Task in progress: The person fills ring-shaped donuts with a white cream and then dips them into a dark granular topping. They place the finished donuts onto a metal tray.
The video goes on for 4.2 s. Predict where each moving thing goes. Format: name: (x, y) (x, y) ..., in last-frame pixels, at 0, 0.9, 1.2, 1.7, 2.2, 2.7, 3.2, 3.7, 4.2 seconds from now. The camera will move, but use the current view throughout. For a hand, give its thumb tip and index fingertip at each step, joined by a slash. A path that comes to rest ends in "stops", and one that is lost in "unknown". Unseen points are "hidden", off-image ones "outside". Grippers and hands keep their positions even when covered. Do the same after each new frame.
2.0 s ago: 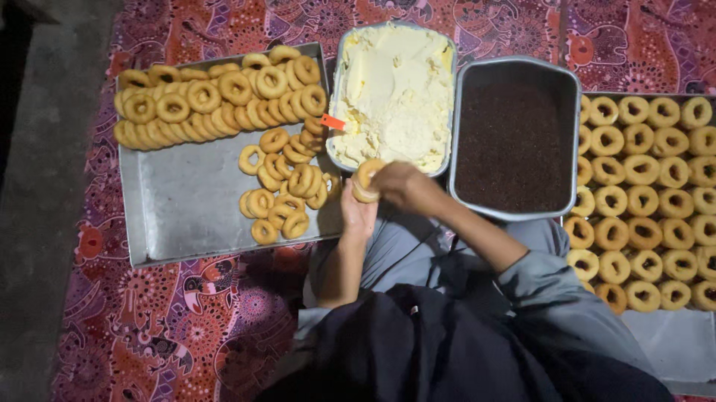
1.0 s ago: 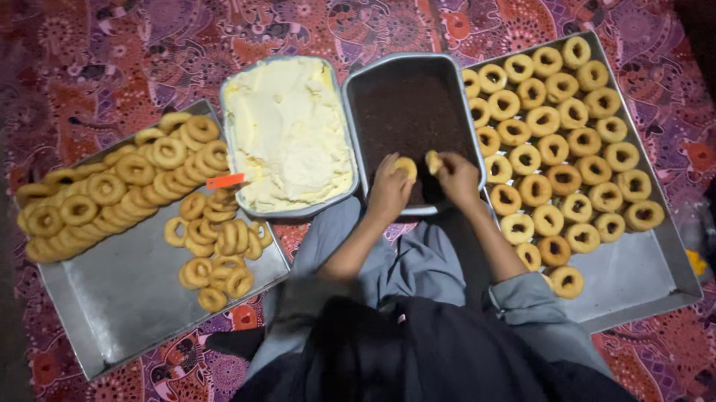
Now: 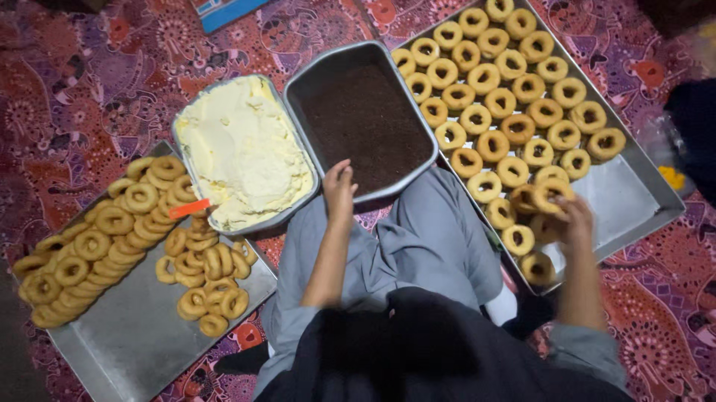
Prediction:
ring donut: (553, 194) (548, 265) stops
ring donut: hidden hidden hidden (276, 279) (241, 278) (245, 258) (264, 245) (278, 243) (356, 167)
ring donut: hidden hidden hidden (287, 256) (244, 287) (239, 183) (236, 220) (261, 233) (385, 147)
left hand: (348, 170)/(349, 163) (207, 316)/(184, 317) (225, 305)/(196, 298) (266, 284)/(258, 273) (214, 280)/(231, 259) (218, 269)/(236, 248) (239, 256)/(253, 236) (256, 242)/(270, 222) (352, 165)/(350, 163)
right hand: (561, 202)/(561, 194) (529, 253)/(547, 232) (446, 206)/(456, 180) (297, 257)/(287, 244) (261, 304)/(236, 300) (252, 197)/(242, 190) (250, 232)/(238, 220) (277, 251)/(268, 240) (401, 149)/(394, 141)

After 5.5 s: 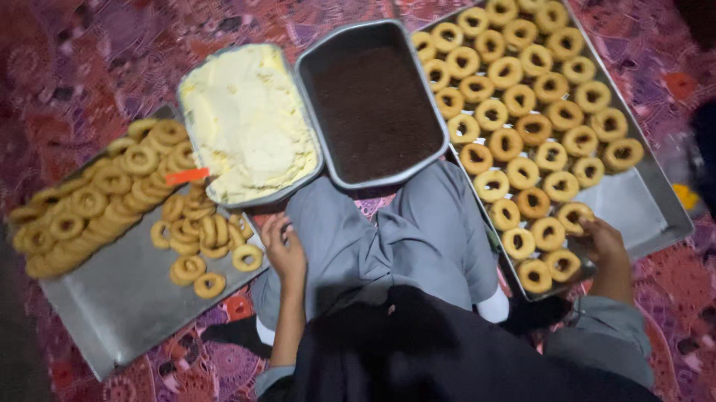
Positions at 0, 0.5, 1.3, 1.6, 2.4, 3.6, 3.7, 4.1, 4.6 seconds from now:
ring donut: (575, 218) (570, 231) stops
ring donut: hidden hidden (281, 240) (278, 246) (256, 216) (340, 183) (359, 156) (354, 148) (394, 139)
ring donut: hidden hidden (236, 283) (233, 249) (139, 200) (335, 130) (354, 124) (339, 109) (382, 126)
left hand: (290, 230)/(286, 220) (247, 256)/(241, 261) (278, 252)/(267, 247) (253, 251)/(265, 238) (231, 223)/(246, 205) (330, 184)/(338, 175) (357, 171)/(355, 166) (342, 152)/(351, 146) (372, 146)/(374, 138)
right hand: (579, 212)/(579, 208) (523, 183)/(547, 157) (303, 250)/(294, 227) (303, 232)/(300, 213) (244, 192)/(239, 185) (367, 140)/(370, 134) (385, 133)/(387, 129) (380, 128)/(381, 117) (409, 131)/(412, 122)

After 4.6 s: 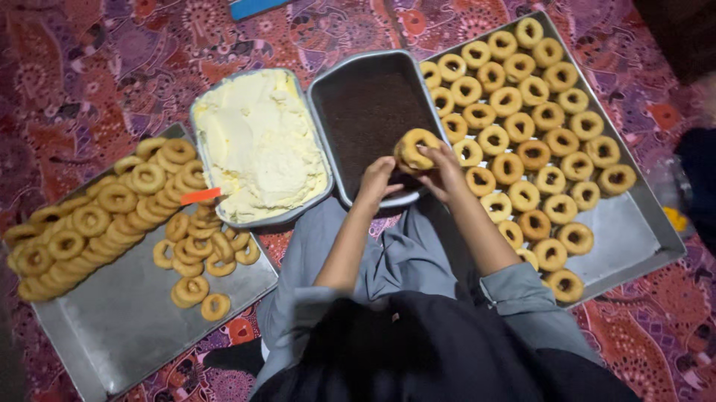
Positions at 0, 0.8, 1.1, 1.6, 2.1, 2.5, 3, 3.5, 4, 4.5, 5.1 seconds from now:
ring donut: (420, 147) (599, 265) (589, 266) (592, 271) (595, 276) stops
ring donut: hidden hidden hidden hidden (256, 282) (277, 276) (263, 255) (268, 239) (275, 239) (363, 160) (361, 173)
ring donut: hidden hidden hidden hidden (261, 289) (268, 273) (249, 194) (247, 207) (257, 236) (396, 141) (357, 156)
left hand: (389, 163)/(390, 155) (304, 269)/(282, 262) (274, 281)/(249, 279) (257, 251)/(230, 235) (253, 289)/(267, 274) (252, 272)/(278, 257) (234, 255)/(261, 239) (242, 245)/(258, 226) (256, 241)/(270, 222) (365, 172)/(356, 169) (350, 167)/(362, 158)
right hand: (427, 149)/(429, 140) (590, 259)/(590, 248) (572, 265)/(569, 250) (544, 236)/(579, 212) (274, 298)/(264, 285) (292, 277)/(285, 261) (269, 205)/(255, 195) (272, 215)/(261, 206) (289, 236)/(280, 228) (409, 144)/(406, 138) (370, 170)/(370, 149)

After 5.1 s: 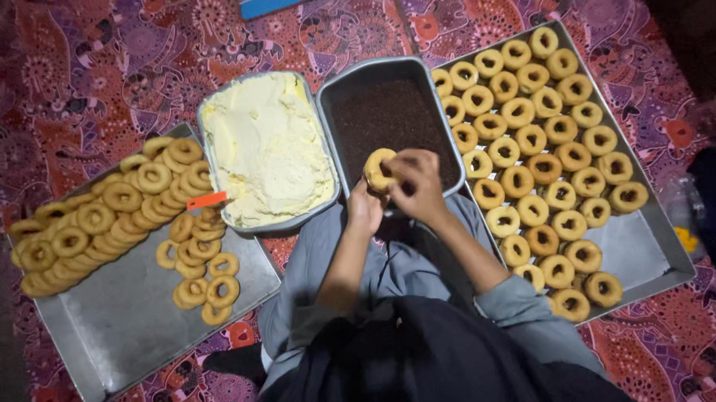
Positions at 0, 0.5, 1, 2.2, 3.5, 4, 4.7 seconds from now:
ring donut: (377, 180) (576, 198) hidden hidden hidden hidden hidden
ring donut: (383, 168) (581, 193) (612, 234) (611, 244) stops
ring donut: (223, 291) (223, 291) (223, 291) (313, 291) (295, 245) (282, 238) (285, 233)
ring donut: (224, 266) (224, 266) (224, 266) (352, 253) (277, 195) (276, 185) (296, 218)
left hand: (366, 174)/(378, 164) (404, 178)/(396, 156) (271, 279)/(267, 271) (310, 289)/(302, 276) (270, 243)/(293, 238) (256, 244)/(273, 225) (264, 242)/(278, 222)
right hand: (392, 180)/(394, 159) (588, 208)/(609, 199) (612, 225)/(649, 217) (331, 261)/(329, 251) (274, 204)/(263, 193) (274, 223)/(261, 212) (301, 237)/(291, 225)

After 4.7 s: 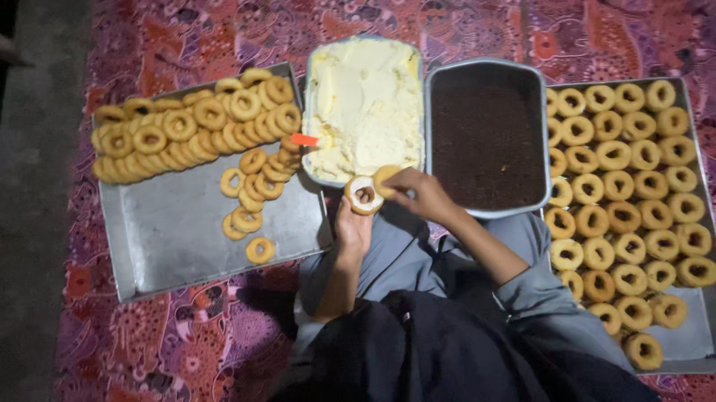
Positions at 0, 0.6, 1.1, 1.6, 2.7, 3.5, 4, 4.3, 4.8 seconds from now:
ring donut: (364, 194) (479, 171) (456, 167) (636, 233) hidden hidden hidden hidden hidden
ring donut: (388, 181) (503, 159) (476, 155) (643, 228) hidden (679, 294) stops
ring donut: (260, 250) (260, 250) (260, 250) (260, 250) (257, 225) (357, 232) (338, 212) (334, 199) (344, 198)
ring donut: hidden hidden hidden hidden hidden (381, 201) (353, 149) (341, 161) (350, 169)
left hand: (344, 197)/(359, 182) (475, 179)/(469, 177) (447, 163)/(458, 158) (491, 169)/(484, 153) (259, 220)/(241, 213) (342, 227)/(345, 217) (310, 205)/(335, 197) (309, 196)/(329, 182) (329, 205)/(338, 188)
right hand: (391, 199)/(385, 186) (512, 163)/(515, 155) (478, 176)/(480, 162) (656, 235)/(651, 229) (662, 253)/(674, 249) (378, 218)/(380, 199) (353, 162)/(348, 153) (349, 179)/(340, 169) (349, 186)/(348, 171)

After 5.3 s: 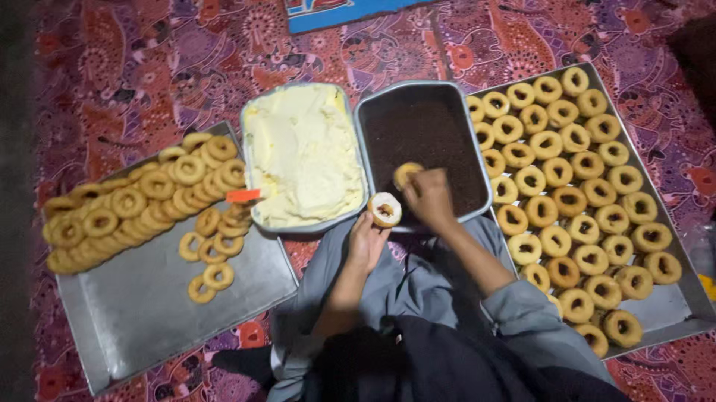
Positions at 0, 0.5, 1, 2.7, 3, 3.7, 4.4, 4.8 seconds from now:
metal tray of plain donuts: (168, 257) (168, 257) (168, 257) (172, 298) (151, 296) stops
ring donut: (384, 210) (410, 130) (413, 182) hidden hidden hidden hidden hidden
ring donut: (408, 176) (441, 181) (412, 171) hidden hidden hidden hidden hidden
ring donut: hidden hidden hidden hidden hidden (298, 324) (305, 247) (307, 238)
ring donut: hidden hidden hidden hidden hidden (319, 270) (313, 201) (319, 193)
left hand: (369, 214)/(378, 204) (404, 144)/(400, 144) (394, 181)/(402, 172) (284, 340)/(278, 335) (287, 267)/(264, 241) (275, 330)/(293, 285) (279, 246)/(305, 232) (284, 241)/(301, 223)
right hand: (407, 187)/(412, 180) (457, 181)/(448, 171) (424, 180)/(433, 159) (616, 258)/(637, 254) (549, 228)/(567, 218) (319, 265)/(310, 252) (316, 212)/(309, 203) (320, 211)/(314, 197)

